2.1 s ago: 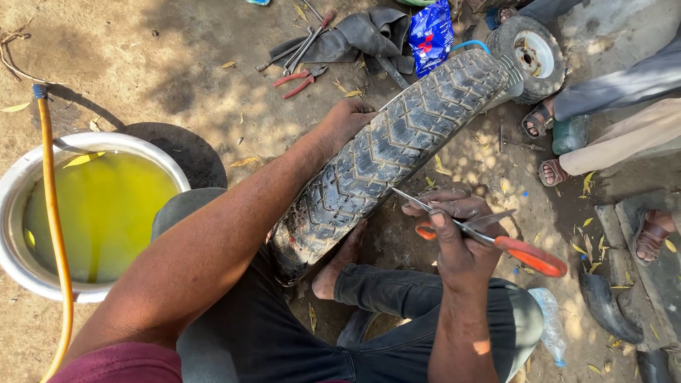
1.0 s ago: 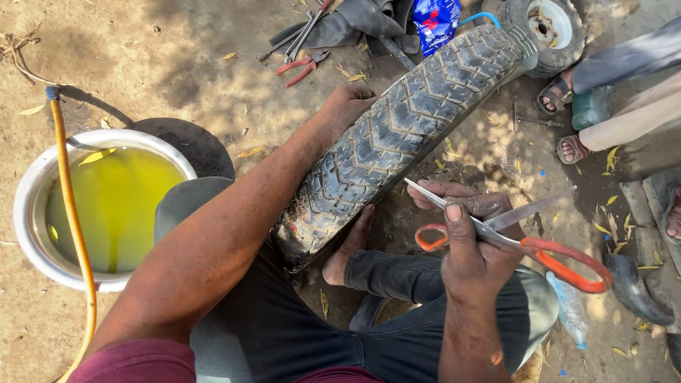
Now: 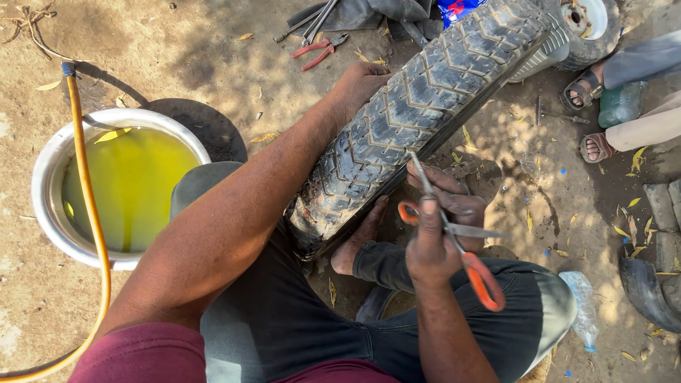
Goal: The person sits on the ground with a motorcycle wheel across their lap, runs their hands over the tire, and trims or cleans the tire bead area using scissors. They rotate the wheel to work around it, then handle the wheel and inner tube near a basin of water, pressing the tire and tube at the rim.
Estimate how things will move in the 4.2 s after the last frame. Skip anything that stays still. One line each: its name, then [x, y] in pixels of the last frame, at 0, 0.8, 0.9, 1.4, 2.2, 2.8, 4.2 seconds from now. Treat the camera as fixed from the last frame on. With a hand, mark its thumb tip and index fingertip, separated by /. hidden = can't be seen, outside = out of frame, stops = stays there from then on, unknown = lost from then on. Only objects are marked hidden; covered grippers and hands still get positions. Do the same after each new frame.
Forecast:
motorcycle wheel with black tire: [410, 117] [452, 157] [453, 157] [449, 184] [444, 154] [472, 153] [463, 159]
orange-handled scissors: [449, 229] [514, 187] [515, 186] [576, 180] [556, 203] [561, 178] [574, 164]
left hand: [395, 76]/[397, 84] [402, 139]/[402, 152] [404, 137]/[406, 153] [452, 154]/[426, 162] [448, 107]/[440, 108] [425, 156]/[405, 169] [426, 159]/[408, 161]
right hand: [429, 200]/[437, 195] [514, 148]/[515, 137] [515, 146]/[515, 135] [584, 146]/[576, 134] [545, 151]/[549, 141] [558, 139]/[559, 132] [571, 126]/[576, 116]

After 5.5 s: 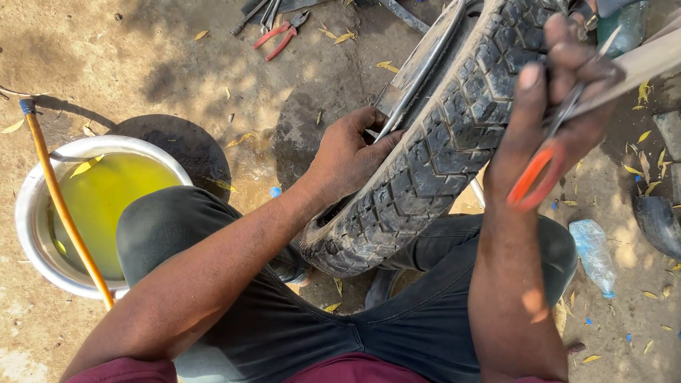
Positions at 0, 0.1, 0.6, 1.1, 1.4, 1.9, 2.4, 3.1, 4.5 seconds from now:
motorcycle wheel with black tire: [431, 133] [430, 133] [441, 135] [422, 146] [422, 145] [428, 131] [387, 138] [383, 134] [387, 141]
orange-handled scissors: [564, 115] [549, 129] [586, 92] [550, 125] [549, 126] [564, 99] [565, 219] [500, 225] [497, 198]
left hand: [400, 135]/[387, 130] [403, 134]/[387, 132] [393, 151]/[389, 178] [399, 127]/[405, 164] [393, 136]/[397, 162] [389, 138]/[396, 137] [355, 129]/[360, 120] [356, 123]/[362, 114] [366, 119]/[371, 118]
right hand: [535, 66]/[564, 53] [522, 83]/[551, 69] [563, 54]/[586, 42] [527, 83]/[542, 73] [525, 82]/[539, 74] [564, 54]/[583, 26] [488, 194]/[483, 166] [439, 225]/[435, 201] [419, 208]/[429, 191]

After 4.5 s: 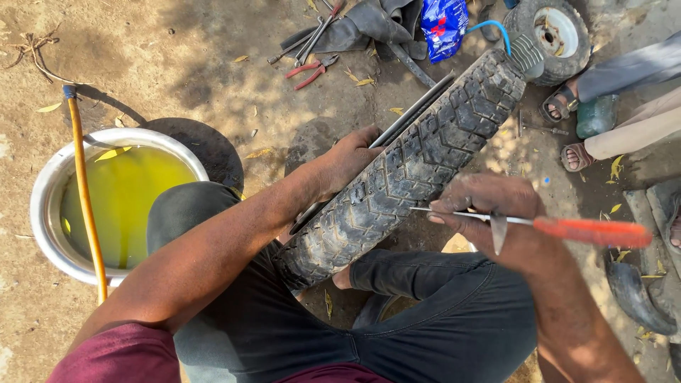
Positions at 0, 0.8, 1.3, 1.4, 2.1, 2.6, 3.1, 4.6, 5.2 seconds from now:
motorcycle wheel with black tire: [402, 170] [396, 168] [421, 160] [427, 158] [433, 170] [411, 159] [370, 113] [315, 154] [325, 149]
orange-handled scissors: [500, 219] [428, 272] [451, 242] [470, 232] [483, 236] [518, 231] [622, 299] hidden hidden
left hand: [387, 149]/[390, 149] [384, 145]/[390, 144] [415, 135]/[416, 133] [417, 139]/[416, 133] [389, 173]/[386, 179] [412, 118]/[398, 122] [374, 67]/[352, 34] [264, 178]/[227, 187] [364, 239]/[374, 218]
right hand: [434, 222]/[444, 208] [410, 227]/[421, 222] [429, 217]/[457, 196] [450, 203]/[472, 184] [462, 212]/[481, 184] [511, 208]/[517, 179] [667, 298]/[637, 266] [533, 314]/[553, 302] [591, 344]/[606, 349]

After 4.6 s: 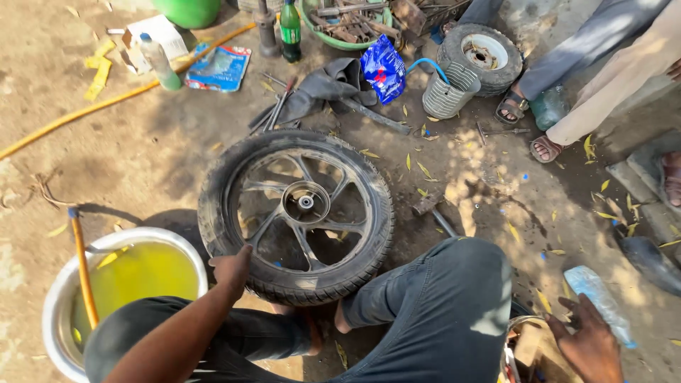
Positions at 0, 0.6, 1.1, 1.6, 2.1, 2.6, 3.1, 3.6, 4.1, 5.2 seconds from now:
left hand: [252, 245]/[221, 262] [352, 278]/[357, 256] unknown
right hand: [544, 313]/[560, 295] [602, 329]/[619, 331] [528, 235]/[538, 229] [438, 186]/[444, 172] [456, 190]/[459, 186] [407, 192]/[413, 189] [336, 197]/[347, 188] [433, 335]/[451, 335] [419, 369]/[430, 365] outside

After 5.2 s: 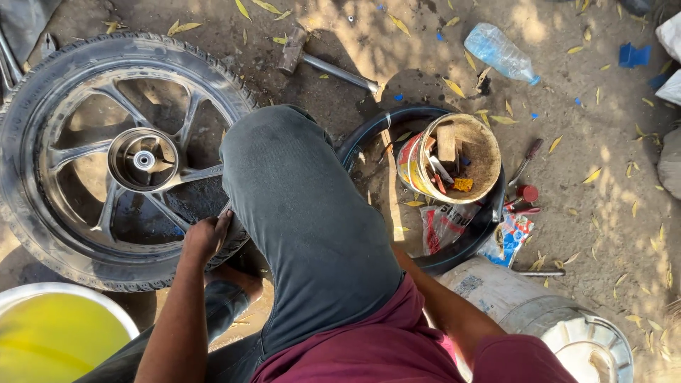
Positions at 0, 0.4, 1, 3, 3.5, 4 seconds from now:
black inner tube with blue stripe: [399, 119] [468, 144] hidden [235, 163] [223, 173] [210, 193]
left hand: [229, 211]/[222, 231] [136, 191]/[143, 194] [44, 147]/[59, 150] unknown
right hand: [368, 257]/[368, 246] [535, 121]/[527, 110] unknown

